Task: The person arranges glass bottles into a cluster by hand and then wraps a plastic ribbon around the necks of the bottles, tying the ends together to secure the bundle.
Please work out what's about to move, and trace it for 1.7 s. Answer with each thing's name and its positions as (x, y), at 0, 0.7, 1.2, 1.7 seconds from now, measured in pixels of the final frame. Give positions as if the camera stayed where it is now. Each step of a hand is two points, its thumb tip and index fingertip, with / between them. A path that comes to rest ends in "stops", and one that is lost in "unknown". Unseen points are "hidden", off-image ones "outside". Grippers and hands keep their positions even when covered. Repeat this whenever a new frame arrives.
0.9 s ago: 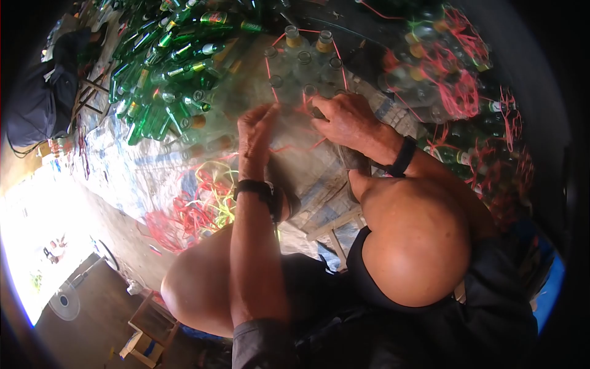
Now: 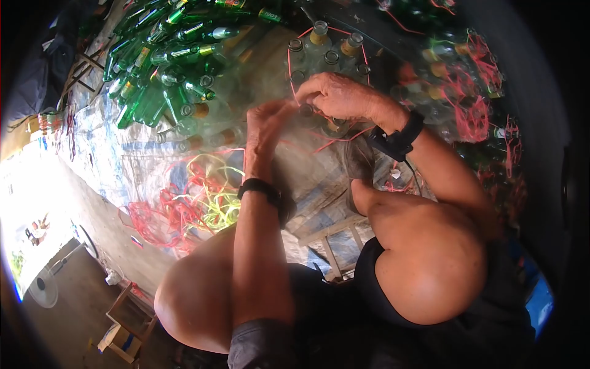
pink plastic ribbon: (296, 100) (299, 99) (304, 102) (310, 101)
left hand: (294, 101)/(295, 103) (299, 94)/(299, 100) (300, 97)/(301, 101) (306, 93)/(307, 97)
right hand: (318, 97)/(302, 98) (317, 100)/(305, 99) (316, 96)/(317, 94) (325, 97)/(333, 93)

